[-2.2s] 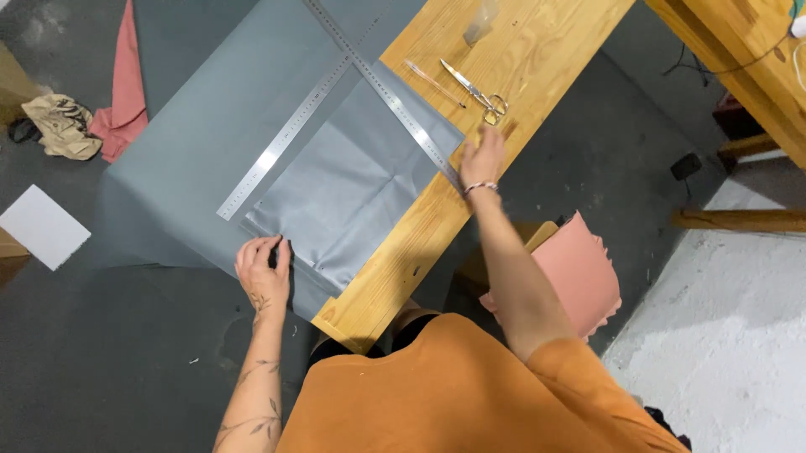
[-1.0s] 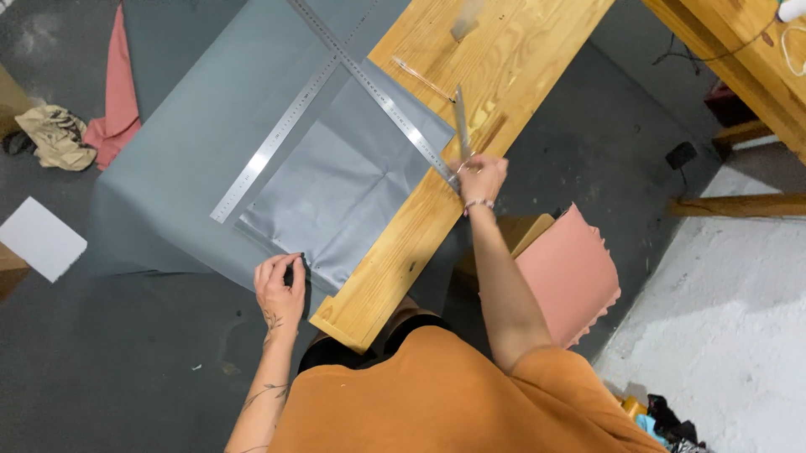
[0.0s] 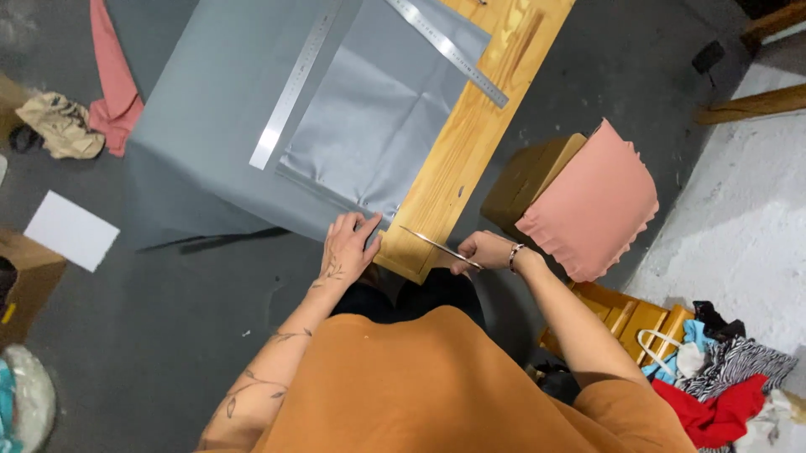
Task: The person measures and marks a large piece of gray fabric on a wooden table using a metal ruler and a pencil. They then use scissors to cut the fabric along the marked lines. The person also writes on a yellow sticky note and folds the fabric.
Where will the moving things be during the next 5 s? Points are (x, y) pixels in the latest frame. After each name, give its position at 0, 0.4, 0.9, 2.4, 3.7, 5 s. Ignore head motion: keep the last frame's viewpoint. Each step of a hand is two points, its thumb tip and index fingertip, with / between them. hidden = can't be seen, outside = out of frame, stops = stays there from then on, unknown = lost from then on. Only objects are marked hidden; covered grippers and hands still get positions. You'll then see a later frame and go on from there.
metal scissors: (446, 249) (434, 247) (431, 245) (435, 245) (418, 239) (398, 228)
right hand: (450, 277)/(469, 272) (438, 266)/(456, 263) (430, 262)/(452, 263) (433, 264)/(455, 261) (412, 255)/(436, 255) (396, 248)/(422, 249)

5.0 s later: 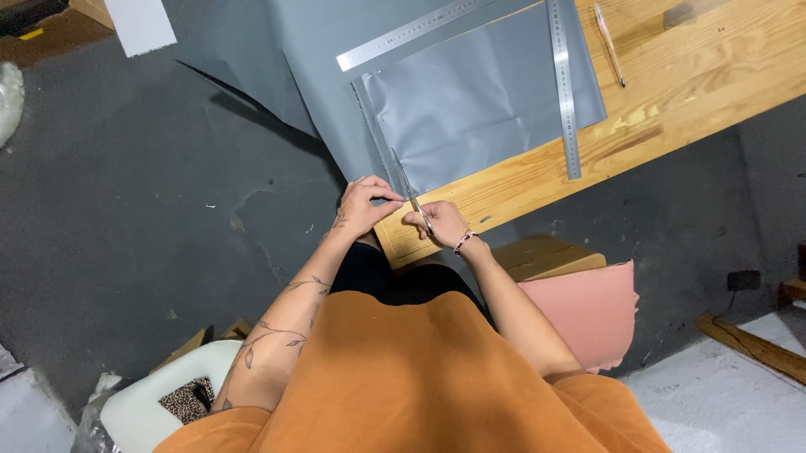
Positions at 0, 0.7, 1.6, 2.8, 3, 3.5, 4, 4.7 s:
metal scissors: (414, 201) (410, 192) (407, 182) (397, 160) (398, 163) (394, 153) (390, 144) (386, 134)
left hand: (400, 204)/(401, 199) (399, 204)/(401, 200) (388, 191)/(394, 179) (380, 149)/(364, 108) (380, 150)/(364, 108) (378, 147)/(363, 106) (363, 112)/(356, 108) (369, 115)/(361, 120)
right hand: (399, 218)/(418, 236) (393, 209)/(416, 226) (389, 201)/(414, 217) (378, 176)/(404, 195) (379, 178)/(404, 196) (376, 167)/(401, 187) (375, 158)/(398, 178) (370, 149)/(393, 168)

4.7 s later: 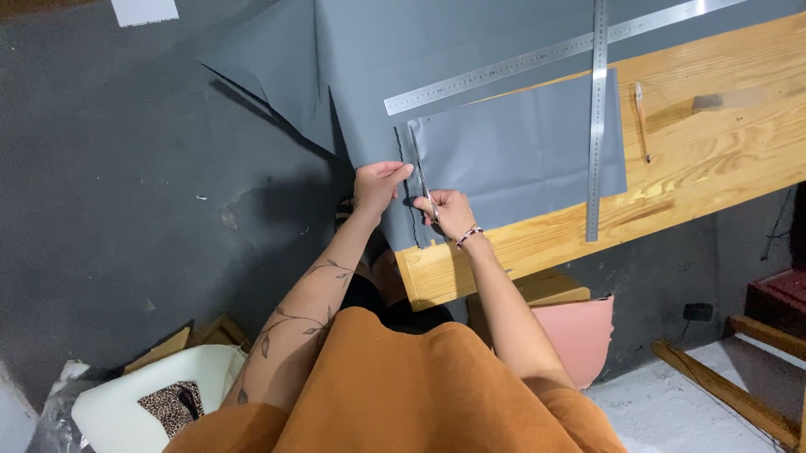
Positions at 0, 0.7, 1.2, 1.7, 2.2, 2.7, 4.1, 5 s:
metal scissors: (426, 186) (423, 183) (425, 182) (426, 184) (463, 191) (495, 187) (548, 248) (705, 145)
narrow gray fabric strip: (413, 180) (412, 180) (414, 181) (414, 181) (409, 184) (412, 194) (484, 225) (581, 150)
left hand: (413, 167)/(400, 166) (411, 169)/(404, 168) (412, 169)/(405, 168) (414, 171)/(406, 170) (405, 168)/(399, 170) (416, 179)/(409, 171) (517, 238)/(512, 238) (667, 157)/(658, 158)
right hand: (409, 199)/(428, 219) (407, 197)/(428, 217) (408, 195)/(428, 214) (407, 195)/(429, 214) (442, 206)/(459, 226) (474, 206)/(508, 206) (541, 275)/(542, 268) (700, 170)/(700, 166)

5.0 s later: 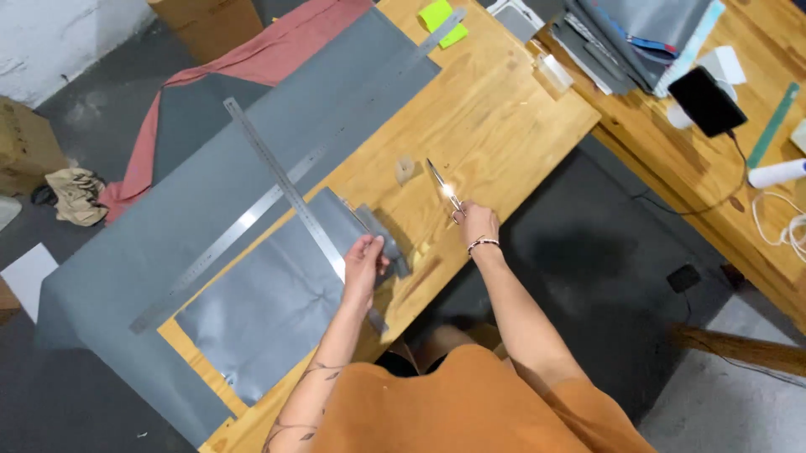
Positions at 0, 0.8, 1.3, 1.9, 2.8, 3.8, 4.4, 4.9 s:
gray rectangular fabric panel: (271, 299) (271, 299) (271, 299) (271, 299) (289, 290) (296, 288) (385, 132) (580, 60)
narrow gray fabric strip: (384, 239) (517, 15) hidden hidden hidden hidden hidden hidden
short steel ruler: (302, 209) (302, 209) (302, 209) (288, 194) (421, 114) (428, 120) stops
left hand: (380, 240)/(378, 243) (493, 163)/(493, 159) (430, 195)/(428, 198) (357, 287)/(340, 289) (303, 310)/(293, 316) (239, 368)/(232, 369) (390, 176)/(397, 161) (609, 146)/(605, 122)
right hand: (455, 214)/(458, 209) (535, 10)/(540, 0) (454, 58)/(451, 56) (331, 261)/(337, 246) (451, 123)/(460, 132) (352, 241)/(356, 212) (423, 136)/(421, 109) (603, 48)/(609, 43)

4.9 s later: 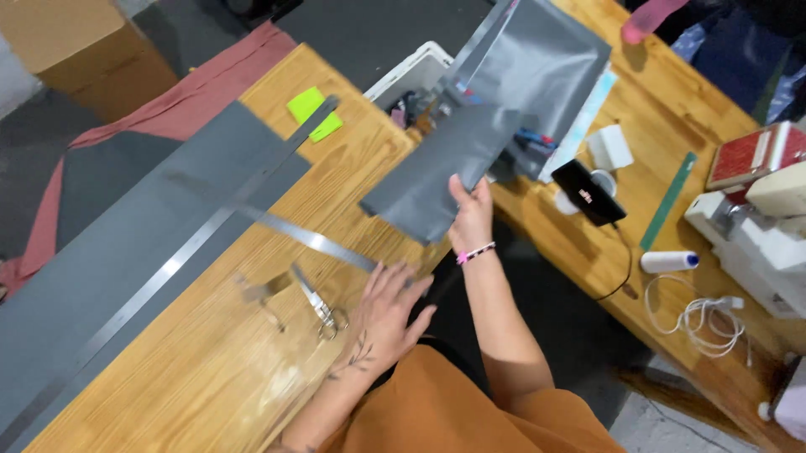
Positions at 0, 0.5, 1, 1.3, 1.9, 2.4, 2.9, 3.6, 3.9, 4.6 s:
gray rectangular fabric panel: (443, 170) (528, 103) stops
short steel ruler: (290, 229) (290, 229) (290, 229) (290, 229) (286, 229) (289, 229) (268, 224) stops
long steel ruler: (176, 262) (176, 262) (176, 262) (172, 270) (206, 262) stops
clear orange pen: (261, 302) (261, 302) (261, 302) (261, 302) (261, 302) (192, 348) (386, 149) (363, 128) (357, 133) (355, 136)
left hand: (434, 307)/(431, 277) (416, 291)/(412, 266) (390, 309)/(378, 287) (392, 308)/(380, 291) (349, 299)/(337, 304) (231, 346)/(228, 344) (340, 184)/(323, 170) (361, 167)/(329, 140) stops
right hand: (450, 173)/(461, 164) (457, 151)/(451, 150) (336, 139)/(318, 129) (312, 157)/(297, 134) (284, 262)/(279, 260) (304, 246)/(301, 245) (356, 137)/(351, 141) (338, 115)/(344, 117) (334, 123)/(338, 124) (334, 125)/(336, 125)

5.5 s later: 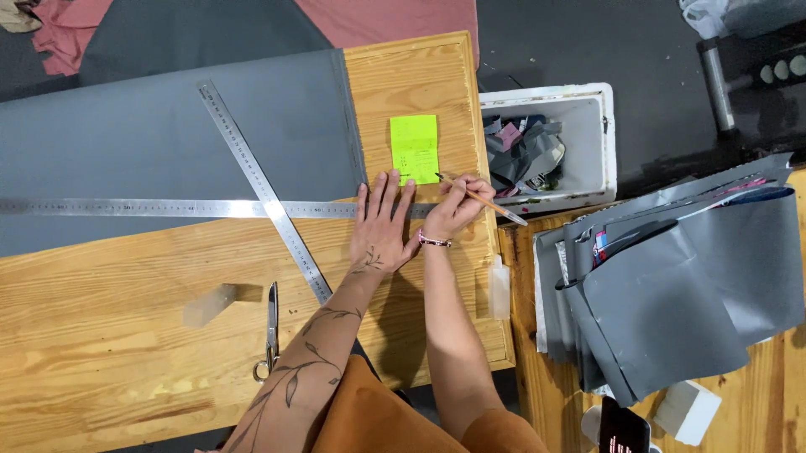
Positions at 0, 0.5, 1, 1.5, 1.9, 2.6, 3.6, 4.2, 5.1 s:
clear orange pen: (481, 199) (478, 193) (466, 188) (468, 191) (472, 191) (468, 190) (463, 191) (455, 185) (459, 182)
right hand: (463, 180)/(469, 188) (458, 175)/(464, 181) (446, 168)/(450, 174) (449, 172)/(456, 182) (456, 175)/(465, 183) (448, 174)/(455, 185) (442, 180)/(448, 185) (434, 172)/(440, 180) (439, 174)/(444, 176)

